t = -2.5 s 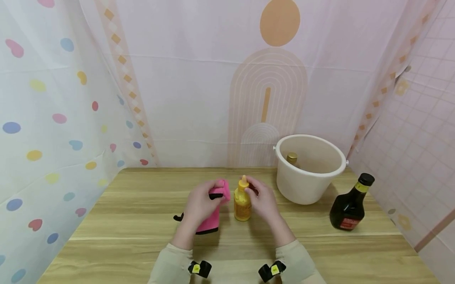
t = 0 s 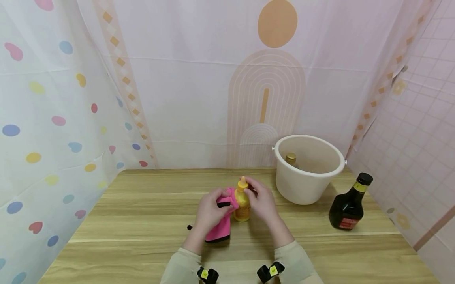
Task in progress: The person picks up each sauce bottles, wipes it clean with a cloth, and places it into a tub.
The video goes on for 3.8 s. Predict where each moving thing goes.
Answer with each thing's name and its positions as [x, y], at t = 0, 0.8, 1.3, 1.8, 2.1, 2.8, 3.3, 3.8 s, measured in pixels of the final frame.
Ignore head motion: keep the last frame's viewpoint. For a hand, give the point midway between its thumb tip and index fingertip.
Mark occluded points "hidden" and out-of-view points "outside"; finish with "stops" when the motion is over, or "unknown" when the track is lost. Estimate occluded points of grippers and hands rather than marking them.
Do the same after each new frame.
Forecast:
pink cloth with black trim: [222, 219] [218, 226] [218, 226] [212, 226] [207, 224] [208, 214] [211, 214] [214, 212]
yellow squeeze bottle: [242, 203] [242, 203] [242, 203] [243, 203] [243, 202] [243, 202] [244, 203] [251, 198]
left hand: [222, 201] [222, 210] [222, 212] [214, 210] [211, 206] [206, 193] [209, 193] [212, 191]

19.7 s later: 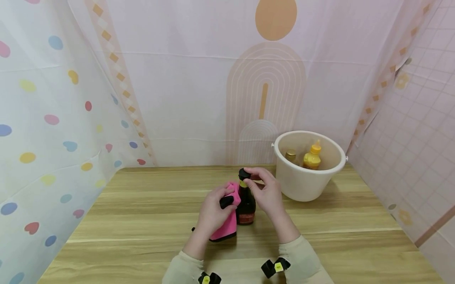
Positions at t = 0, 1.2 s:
pink cloth with black trim: [227, 215] [222, 228]
left hand: [225, 196] [221, 210]

